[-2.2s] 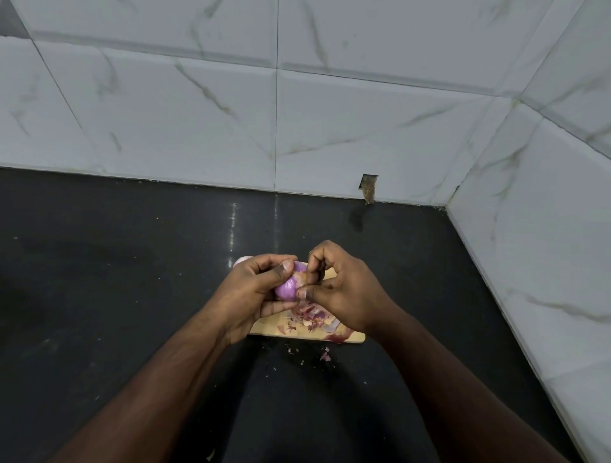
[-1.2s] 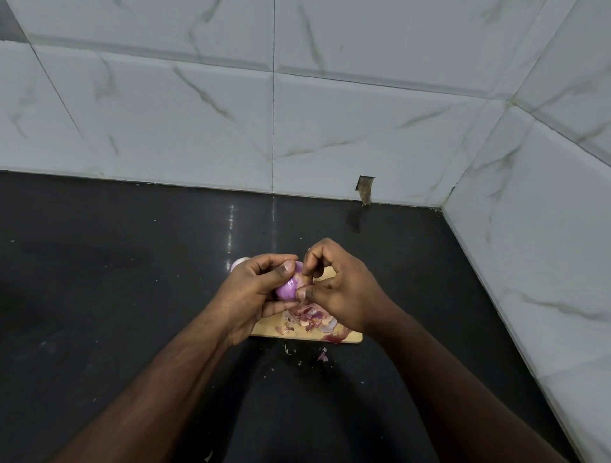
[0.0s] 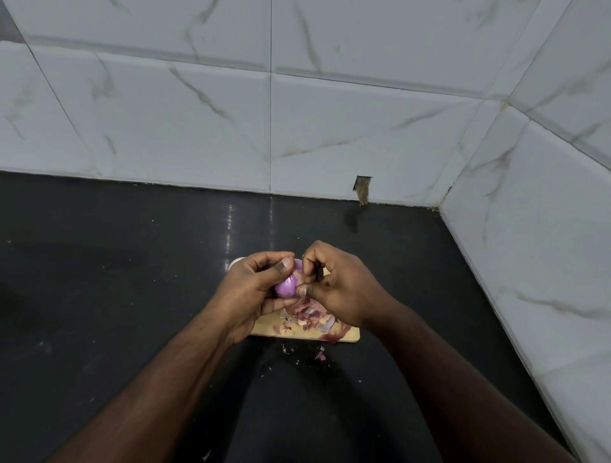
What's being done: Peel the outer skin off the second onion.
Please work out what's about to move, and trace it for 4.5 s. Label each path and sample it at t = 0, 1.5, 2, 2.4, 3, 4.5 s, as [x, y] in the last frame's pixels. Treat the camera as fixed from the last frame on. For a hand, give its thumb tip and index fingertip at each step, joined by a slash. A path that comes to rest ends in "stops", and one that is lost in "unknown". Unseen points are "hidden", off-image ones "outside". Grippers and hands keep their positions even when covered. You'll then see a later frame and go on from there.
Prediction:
left hand: [292, 264]/[299, 259] [283, 267]/[291, 264] [290, 272]/[296, 268] [276, 266]/[286, 258] [292, 287]/[296, 259] [282, 275]/[285, 256]
right hand: [303, 291]/[307, 276] [305, 286]/[298, 277] [300, 282]/[293, 270] [318, 269]/[313, 260] [297, 286]/[298, 257] [303, 282]/[307, 260]

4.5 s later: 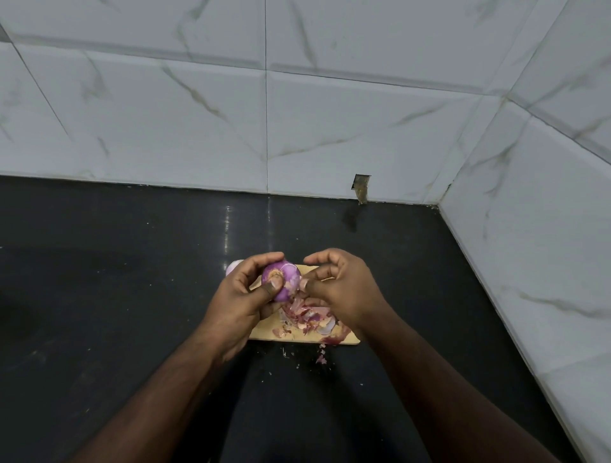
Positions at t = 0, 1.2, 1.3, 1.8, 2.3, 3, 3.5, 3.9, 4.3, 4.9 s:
purple onion: [281, 281] [282, 285] [282, 288] [284, 290] [284, 292] [284, 292] [281, 293] [286, 296] stops
left hand: [281, 279]/[283, 259] [292, 299]/[288, 268] [293, 307]/[290, 270] [296, 313]/[296, 270] [297, 315]/[295, 272] [296, 315]/[295, 271] [288, 314]/[294, 277] [291, 319]/[292, 276] [292, 319]/[294, 274] [297, 317]/[294, 271]
right hand: [302, 285]/[306, 263] [301, 284]/[293, 256] [297, 288]/[289, 261] [298, 295]/[293, 271] [304, 287]/[297, 274] [310, 285]/[307, 268] [325, 280]/[309, 265] [305, 304]/[295, 272] [300, 302]/[295, 275] [305, 296]/[297, 277]

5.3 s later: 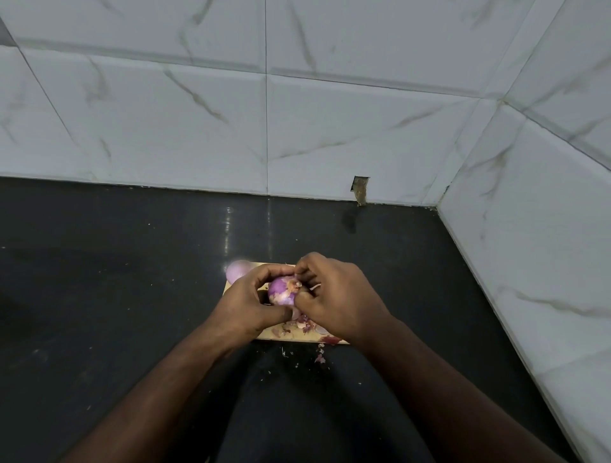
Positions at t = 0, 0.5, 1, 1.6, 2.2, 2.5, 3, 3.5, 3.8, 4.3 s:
purple onion: [284, 292] [286, 292] [283, 291] [284, 291] [284, 288] [284, 286] [286, 285] [284, 283] [279, 278] [276, 266]
left hand: [295, 316]/[297, 273] [296, 309]/[294, 270] [282, 266]/[293, 285] [282, 265]/[297, 288] [280, 260]/[296, 282] [280, 261]/[298, 286] [284, 261]/[294, 286] [279, 262]/[289, 287] [277, 258]/[287, 279] [269, 254]/[283, 262]

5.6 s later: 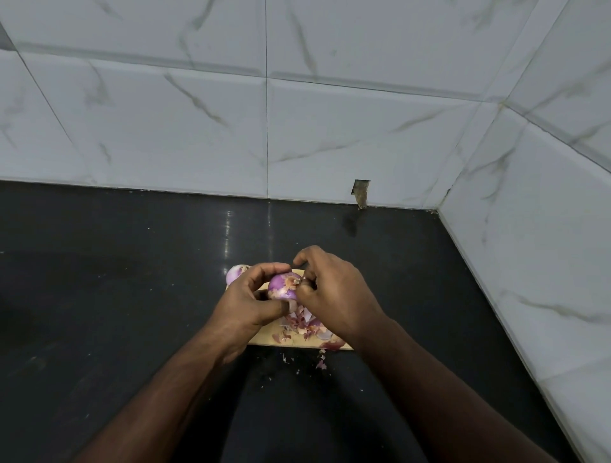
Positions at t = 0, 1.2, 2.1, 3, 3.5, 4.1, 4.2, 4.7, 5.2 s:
purple onion: [284, 288] [285, 288] [291, 288] [289, 292] stops
left hand: [294, 311]/[290, 270] [282, 306]/[283, 265] [297, 310]/[290, 272] [299, 317]/[294, 279] [296, 322]/[302, 285] [291, 324]/[300, 284] [291, 323]/[301, 284] [290, 328]/[297, 278] [292, 325]/[297, 275]
right hand: [300, 283]/[293, 262] [303, 278]/[301, 251] [301, 296]/[298, 258] [314, 291]/[304, 278] [306, 306]/[294, 277] [316, 288]/[297, 276] [310, 293]/[294, 276] [325, 277]/[314, 269] [310, 300]/[304, 276]

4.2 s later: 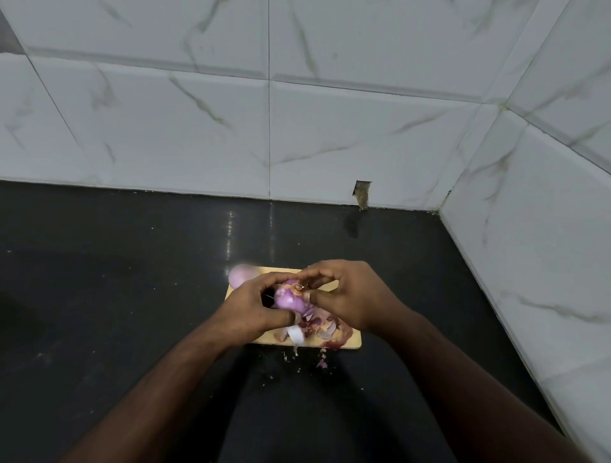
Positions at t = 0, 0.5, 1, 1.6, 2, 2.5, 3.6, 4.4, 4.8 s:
left hand: [292, 321]/[302, 283] [291, 326]/[298, 276] [293, 323]/[298, 274] [297, 322]/[304, 276] [293, 325]/[300, 275] [300, 299]/[290, 266] [290, 316]/[301, 281] [293, 316]/[289, 270] [287, 317]/[290, 268]
right hand: [310, 291]/[296, 274] [326, 276]/[315, 268] [311, 298]/[305, 275] [303, 304]/[300, 273] [316, 294]/[309, 273] [319, 287]/[313, 275] [298, 292]/[287, 269] [326, 283]/[313, 274] [305, 291]/[303, 271]

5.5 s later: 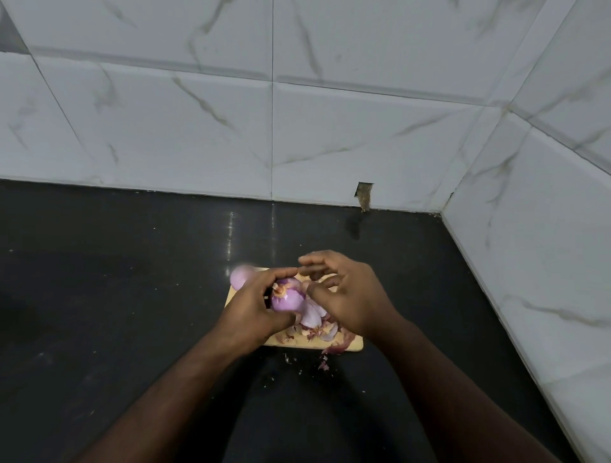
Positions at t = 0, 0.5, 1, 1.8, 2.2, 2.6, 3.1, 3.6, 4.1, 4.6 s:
purple onion: [287, 296] [290, 299] [293, 303] [295, 301] [297, 300] [293, 298] [292, 299] [288, 293] [292, 297] [299, 304]
left hand: [295, 317]/[297, 273] [301, 319]/[302, 285] [303, 326]/[308, 294] [306, 322]/[316, 289] [306, 320]/[312, 284] [304, 319]/[308, 280] [301, 321]/[304, 276] [299, 317]/[295, 271] [289, 324]/[295, 273] [297, 332]/[311, 280]
right hand: [307, 282]/[298, 257] [298, 294]/[286, 275] [306, 304]/[292, 276] [304, 297]/[297, 275] [309, 281]/[301, 269] [305, 290]/[302, 273] [311, 283]/[307, 269] [328, 281]/[323, 265] [300, 282]/[304, 260] [312, 285]/[311, 279]

